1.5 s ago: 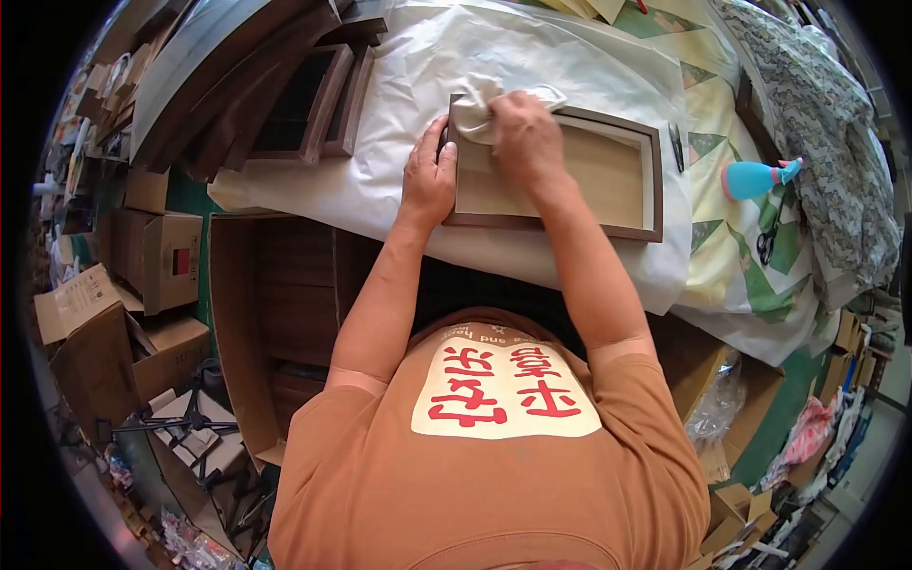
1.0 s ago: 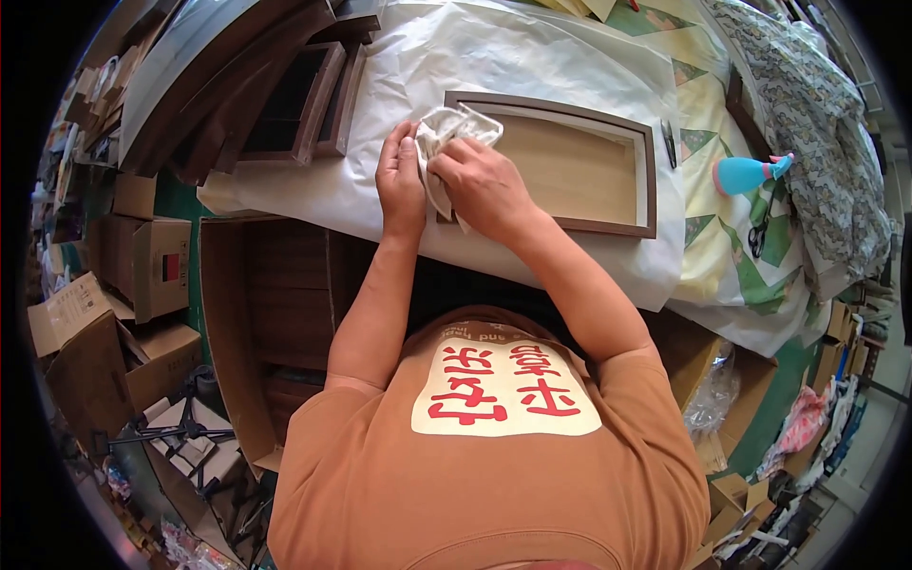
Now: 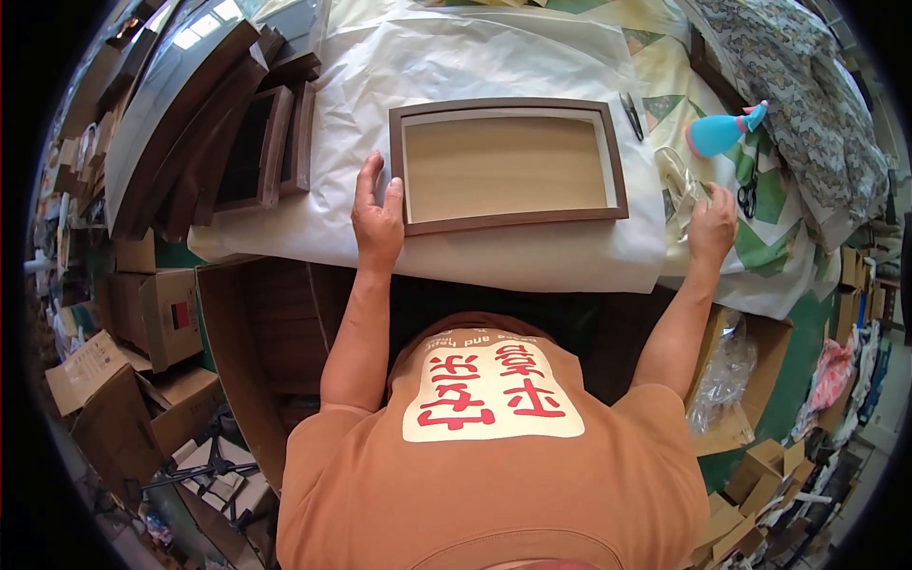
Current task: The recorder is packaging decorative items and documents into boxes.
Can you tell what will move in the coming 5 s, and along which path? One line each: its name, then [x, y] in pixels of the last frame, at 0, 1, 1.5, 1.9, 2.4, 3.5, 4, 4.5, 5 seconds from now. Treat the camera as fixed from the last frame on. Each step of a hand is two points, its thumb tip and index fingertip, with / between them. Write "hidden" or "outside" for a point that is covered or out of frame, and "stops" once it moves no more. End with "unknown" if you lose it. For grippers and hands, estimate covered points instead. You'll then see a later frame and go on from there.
brown wooden picture frame: [506, 165] [532, 162] [532, 133] [525, 122] [509, 155] stops
small black snips: [631, 115] [631, 115] [631, 115] hidden hidden [642, 106] [630, 93] [574, 73] [503, 101]
left hand: [394, 184]/[380, 155] [433, 244]/[417, 190] [395, 166]/[390, 117] [380, 112]/[362, 69] [398, 101]/[393, 96] [405, 136]/[396, 115] [400, 134]/[395, 113] [444, 102]/[439, 73] [456, 111]/[448, 86]
right hand: [706, 198]/[709, 188] [655, 172]/[650, 167] [646, 158]/[652, 124] [660, 132]/[658, 113] [612, 111]/[608, 128] [637, 117]/[647, 115] [631, 101]/[645, 106] [573, 80]/[569, 79] [506, 104]/[508, 100]

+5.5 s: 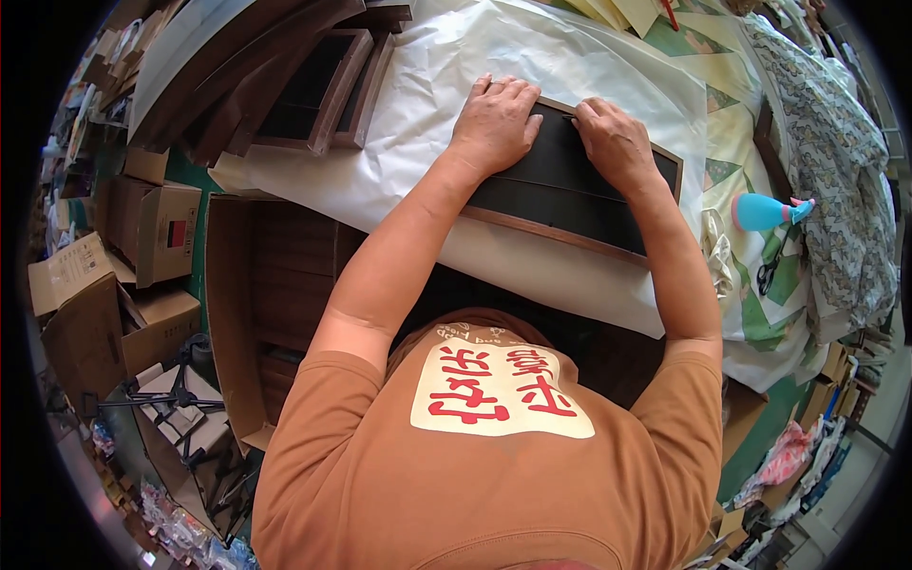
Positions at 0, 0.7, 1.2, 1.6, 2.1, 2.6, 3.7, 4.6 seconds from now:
small black snips: [579, 123] [578, 109] [648, 120] [664, 160] [646, 151] [653, 146] [654, 165] [610, 91]
left hand: [536, 115]/[533, 89] [535, 112]/[531, 86] [536, 108]/[531, 85] [557, 104]/[543, 101] [556, 104]/[543, 102] [558, 105]/[544, 102] [487, 184]/[476, 184] [529, 100]/[519, 74]
right hand: [583, 121]/[586, 118] [573, 113]/[589, 114] [638, 118]/[641, 124] [666, 162]/[668, 162] [650, 153]/[653, 152] [649, 145]/[660, 148] [638, 167]/[642, 167] [616, 93]/[620, 93]

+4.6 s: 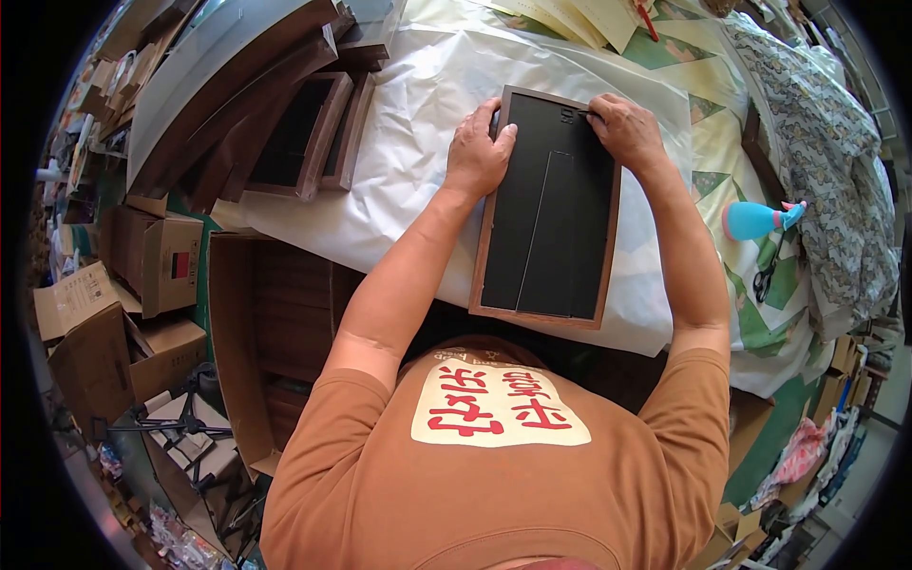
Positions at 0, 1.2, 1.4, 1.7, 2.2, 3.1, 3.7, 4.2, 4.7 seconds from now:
small black snips: [590, 114] [617, 105] [676, 185] [604, 345] [649, 277] [536, 130] [532, 127] [569, 116] [618, 160]
left hand: [509, 131]/[498, 104] [512, 126]/[506, 98] [512, 115]/[511, 86] [521, 97]/[514, 79] [433, 141]/[418, 127] [476, 143]/[459, 131] [476, 143]/[460, 134] [478, 140]/[461, 128] [512, 120]/[499, 117]
right hand: [596, 115]/[601, 114] [605, 105]/[618, 114] [660, 184]/[656, 198] [603, 326]/[599, 339] [661, 252]/[644, 247] [536, 132]/[543, 129] [536, 129]/[544, 129] [564, 122]/[573, 123] [620, 161]/[623, 161]

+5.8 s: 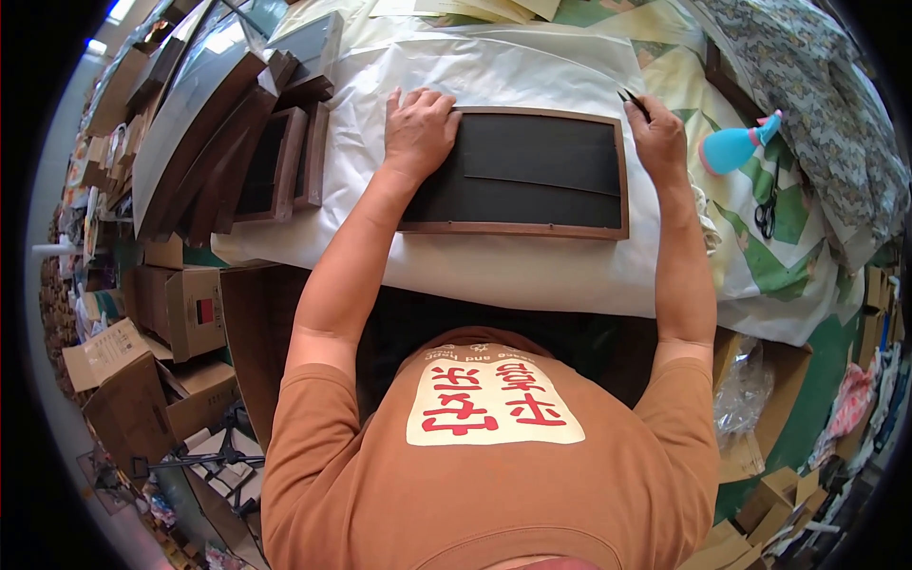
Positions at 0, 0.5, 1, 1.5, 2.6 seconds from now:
brown wooden picture frame: [516, 171] [514, 170] [515, 197] [525, 198] [529, 200]
small black snips: [634, 104] [629, 134] [591, 113] [556, 92] [573, 85]
left hand: [471, 105]/[458, 101] [538, 113]/[520, 111] [482, 131]/[465, 139] [492, 133]/[479, 139] [497, 128]/[484, 140]
right hand: [626, 111]/[628, 110] [628, 139]/[632, 138] [591, 114]/[597, 113] [568, 92]/[574, 94] [566, 89]/[582, 88]

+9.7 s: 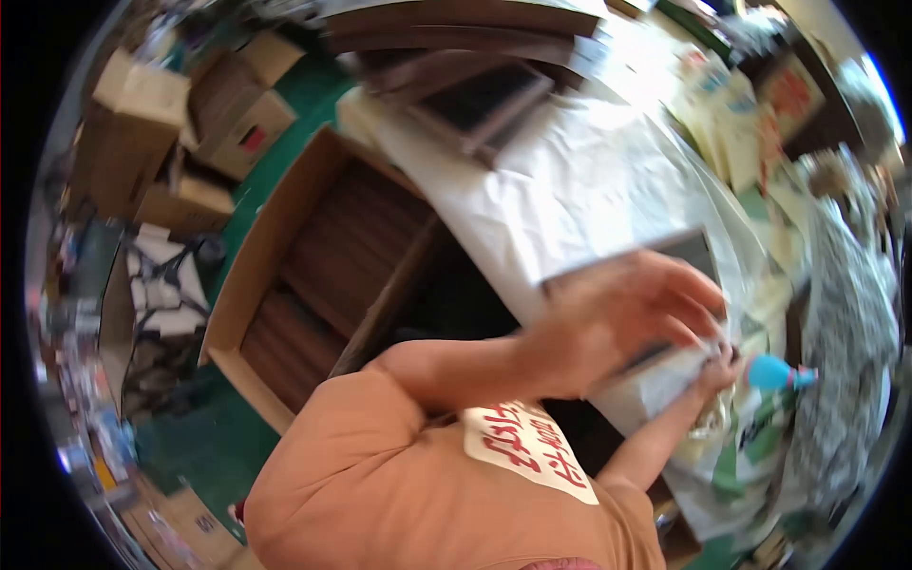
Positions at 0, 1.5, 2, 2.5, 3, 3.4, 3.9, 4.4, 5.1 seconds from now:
left hand: [643, 263]/[706, 299] [575, 385]/[556, 401] [547, 384]/[520, 394] [506, 338]/[481, 350] [527, 331]/[499, 353] [419, 241]/[408, 224] [397, 245]/[359, 221] [466, 293]/[454, 258] [507, 127]/[475, 96]
right hand: [731, 346]/[733, 341] [728, 337]/[738, 335] [735, 328]/[740, 328] [750, 333]/[754, 340] [741, 325]/[739, 330] [734, 326]/[730, 328] [731, 329]/[726, 329] [730, 335]/[727, 333] [728, 337]/[719, 336]

